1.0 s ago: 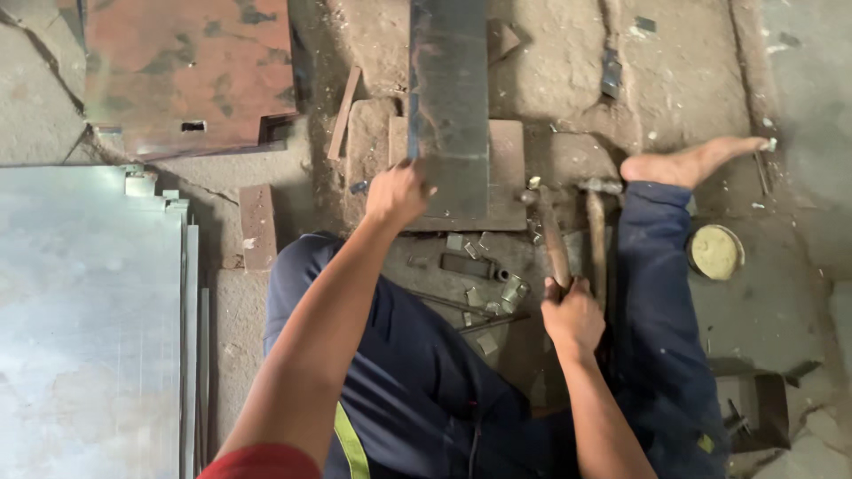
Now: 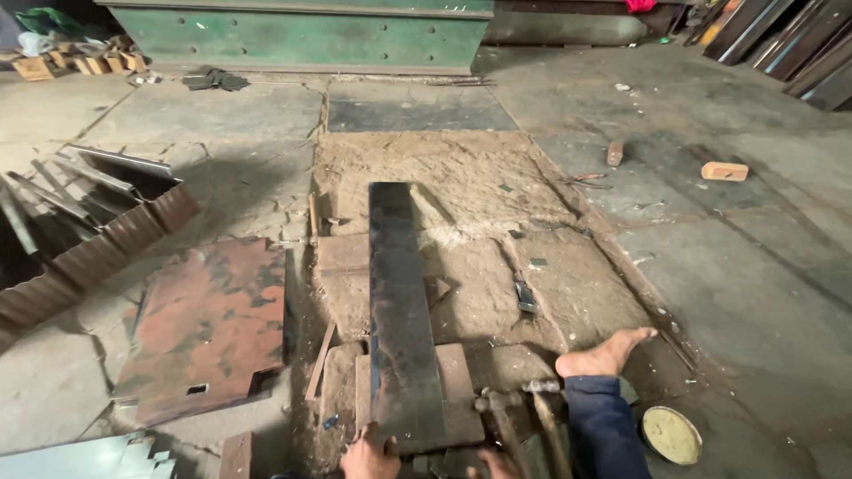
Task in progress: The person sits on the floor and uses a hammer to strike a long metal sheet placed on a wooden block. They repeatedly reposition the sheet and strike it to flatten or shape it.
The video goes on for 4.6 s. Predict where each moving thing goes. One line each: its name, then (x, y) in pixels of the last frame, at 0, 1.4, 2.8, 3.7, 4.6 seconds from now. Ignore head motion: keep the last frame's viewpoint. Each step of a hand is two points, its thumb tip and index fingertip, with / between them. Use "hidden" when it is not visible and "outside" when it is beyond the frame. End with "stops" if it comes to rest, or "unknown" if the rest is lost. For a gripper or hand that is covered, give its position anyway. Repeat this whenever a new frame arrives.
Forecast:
long dark metal sheet: (402, 313) (511, 458) (619, 351) (430, 298) (419, 327)
left hand: (393, 436)/(372, 414) outside/(488, 423) (662, 349)/(592, 325) (382, 275)/(363, 281) (405, 453)/(405, 468)
right hand: (470, 434)/(492, 422) (570, 320)/(583, 333) (571, 387)/(575, 404) (481, 409)/(480, 424) outside/(486, 475)

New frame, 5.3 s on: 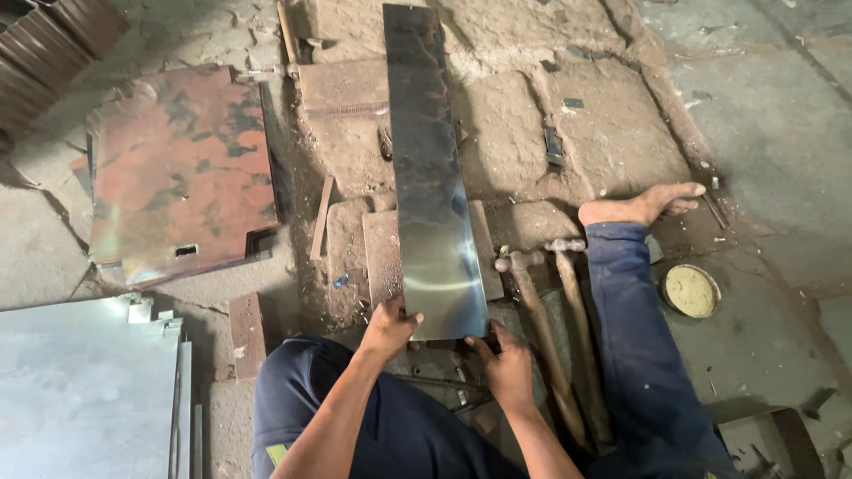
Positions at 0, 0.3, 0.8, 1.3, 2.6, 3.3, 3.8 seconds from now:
long dark metal sheet: (430, 180) (432, 167) (429, 165) (424, 208) (412, 187) (432, 180) (434, 199)
left hand: (423, 313)/(411, 312) (420, 304)/(415, 302) (415, 299)/(405, 292) (392, 292)/(389, 290) (387, 303)/(382, 305) (418, 261)/(417, 265) (418, 266)/(416, 273)
right hand: (470, 339)/(482, 319) (471, 338)/(486, 312) (492, 343)/(502, 327) (765, 457)/(760, 447) (751, 476)/(753, 472) (461, 315)/(460, 306) (474, 314)/(478, 302)

